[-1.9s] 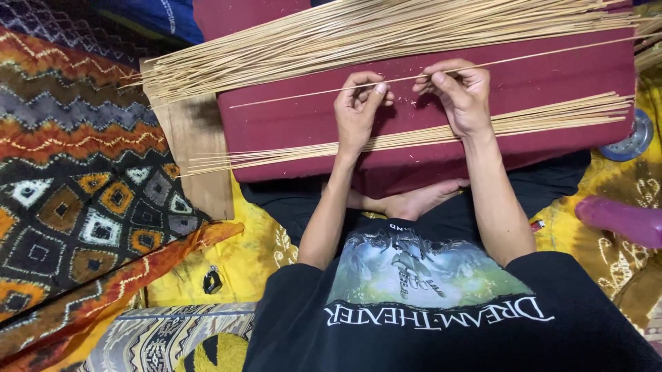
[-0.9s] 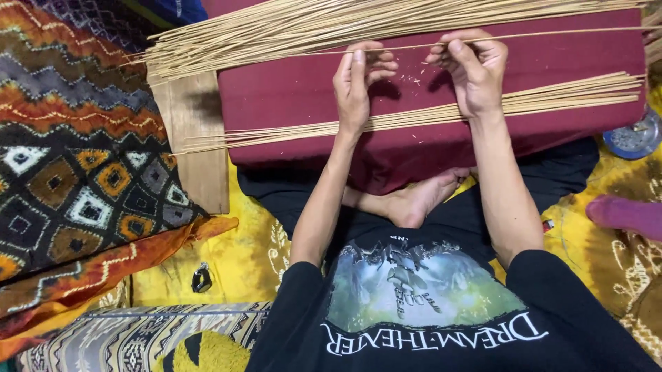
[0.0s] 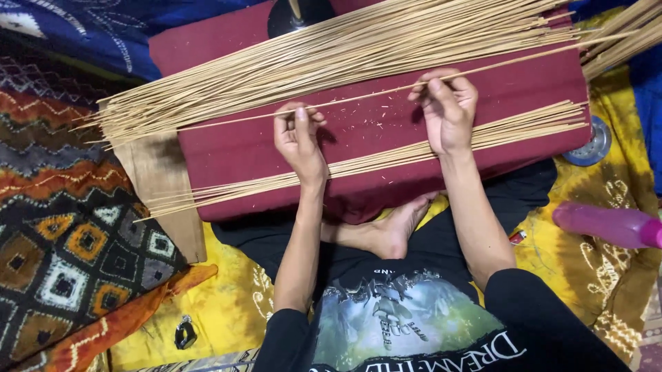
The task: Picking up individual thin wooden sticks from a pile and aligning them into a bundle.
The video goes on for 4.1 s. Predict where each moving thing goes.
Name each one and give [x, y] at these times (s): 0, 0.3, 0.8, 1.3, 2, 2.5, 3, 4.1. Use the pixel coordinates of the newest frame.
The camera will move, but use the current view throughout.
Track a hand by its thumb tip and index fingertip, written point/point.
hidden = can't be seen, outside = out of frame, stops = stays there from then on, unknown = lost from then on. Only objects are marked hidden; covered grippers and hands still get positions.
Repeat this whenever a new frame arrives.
thin wooden stick: [383, 92] [332, 108] [296, 114] [289, 117] [274, 128] [265, 129] [254, 130] [242, 136]
left hand: [305, 111]/[304, 103] [307, 107]/[318, 104] [312, 106]/[319, 103] [318, 106]/[321, 101] [320, 115]/[321, 110] [323, 114]/[323, 107] [319, 111]/[331, 109] [329, 113]/[328, 105]
right hand: [430, 85]/[428, 77] [411, 89]/[400, 87] [411, 88]/[401, 86] [417, 84]/[406, 81] [431, 82]/[420, 80] [423, 87]/[417, 82] [396, 102]/[391, 96] [458, 71]/[445, 70]

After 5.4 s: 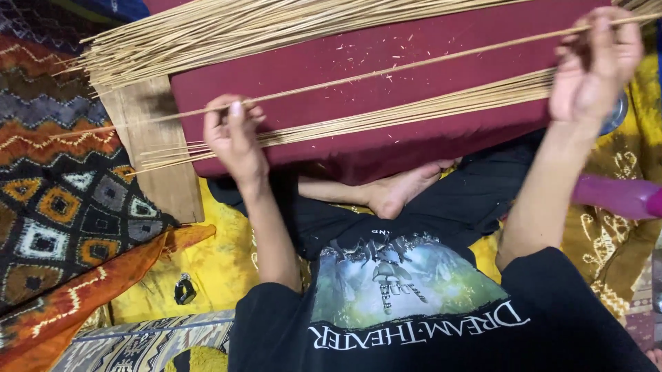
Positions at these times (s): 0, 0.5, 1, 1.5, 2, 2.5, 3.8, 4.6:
thin wooden stick: [357, 77] [396, 110] [403, 98] hidden hidden hidden hidden hidden
thin wooden stick: hidden hidden hidden hidden hidden [216, 64] [208, 67] [180, 78]
small bundle of wooden sticks: [383, 118] [383, 118] [402, 115] [394, 118] [373, 119] stops
left hand: [240, 104]/[236, 100] [207, 147]/[223, 159] [310, 146]/[293, 119] [313, 143]/[306, 128] [316, 99]/[318, 88] [340, 28]/[340, 11] [289, 45]/[291, 35] [299, 50]/[300, 41]
right hand: [598, 22]/[610, 10] [652, 51]/[624, 67] [605, 48]/[607, 41] [576, 31]/[573, 25] outside [383, 12]/[381, 12] [412, 11]/[411, 5] [420, 18]/[419, 20]

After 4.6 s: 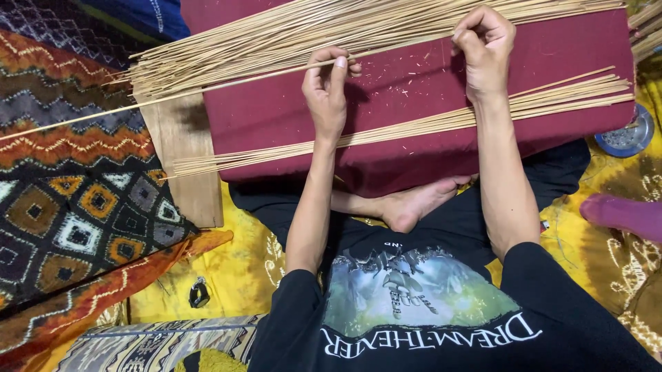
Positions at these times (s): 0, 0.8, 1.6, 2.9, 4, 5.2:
thin wooden stick: [233, 84] [243, 81] [238, 77] [272, 74] [292, 70] [327, 66]
right hand: [457, 35]/[455, 36] [461, 32]/[458, 28] [461, 31]/[455, 31] [495, 10]/[490, 11] [494, 15]/[496, 8] [517, 6]/[515, 4]

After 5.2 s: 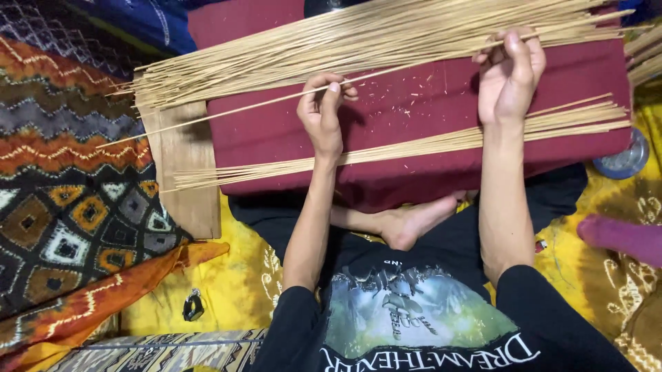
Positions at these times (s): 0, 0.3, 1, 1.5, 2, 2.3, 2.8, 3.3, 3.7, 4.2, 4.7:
thin wooden stick: [331, 86] [368, 79] [378, 69] [382, 68] [405, 74] [408, 61] [419, 69] [418, 67] [418, 66] [428, 63] [424, 61]
left hand: [336, 83]/[340, 75] [353, 87]/[355, 76] [337, 81]/[340, 72] [328, 82]/[331, 73] [363, 88]/[365, 76] [339, 80]/[341, 70] [358, 86]/[359, 75] [350, 84]/[351, 80] [342, 81]/[346, 74] [347, 81]/[350, 75] [300, 80]/[311, 76]
right hand: [514, 34]/[512, 32] [456, 59]/[455, 54] [480, 45]/[482, 41] [516, 36]/[520, 32] [461, 60]/[461, 54] [514, 34]/[513, 34] [471, 56]/[471, 49] [486, 50]/[491, 46] [477, 53]/[479, 49] [468, 54]/[469, 48] [469, 54]/[470, 48]

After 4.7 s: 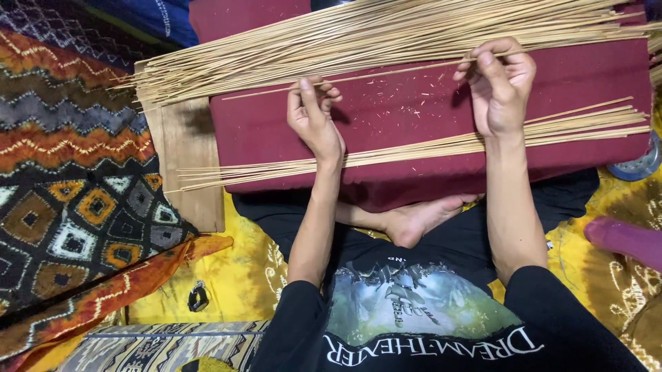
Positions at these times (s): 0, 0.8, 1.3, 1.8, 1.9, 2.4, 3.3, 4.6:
thin wooden stick: [434, 65] [435, 86] [451, 86] [439, 95] [433, 97] [421, 94] [306, 130] [427, 122]
small bundle of wooden sticks: [412, 151] [412, 151] [412, 151] [412, 151] [412, 151] [412, 151] [412, 151] [423, 140]
left hand: [305, 84]/[318, 78] [294, 102]/[305, 100] [217, 121]/[232, 114] [297, 115]/[298, 106] [318, 115]/[318, 106] [296, 116]/[295, 108] [355, 122]/[355, 114] [359, 170]/[340, 134]
right hand: [482, 57]/[483, 51] [401, 89]/[396, 86] [555, 71]/[553, 68] [510, 87]/[511, 80] [501, 90]/[501, 84] [584, 76]/[586, 68] [583, 77]/[587, 73] [498, 135]/[508, 104]

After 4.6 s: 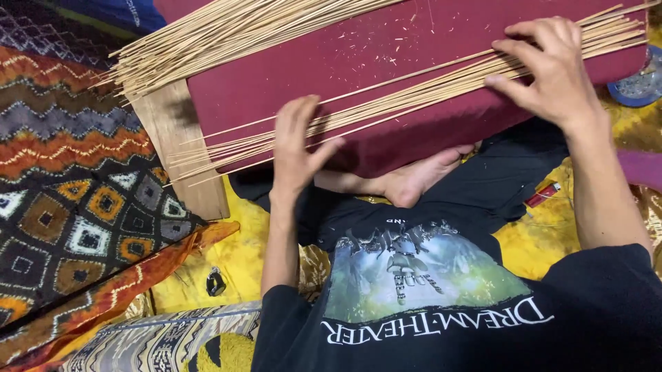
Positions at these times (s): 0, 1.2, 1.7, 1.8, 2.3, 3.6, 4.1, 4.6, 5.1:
thin wooden stick: hidden hidden hidden hidden hidden outside [214, 24] stops
small bundle of wooden sticks: [409, 99] [405, 92] [406, 93] [396, 90] stops
left hand: [338, 139]/[312, 103] [319, 131]/[314, 112] [326, 127]/[319, 107] [330, 114]/[322, 95] [347, 42]/[349, 30] outside outside outside outside
right hand: [488, 82]/[496, 44] [483, 85]/[491, 57] [494, 64]/[503, 48] [504, 31]/[508, 21] outside outside outside outside outside

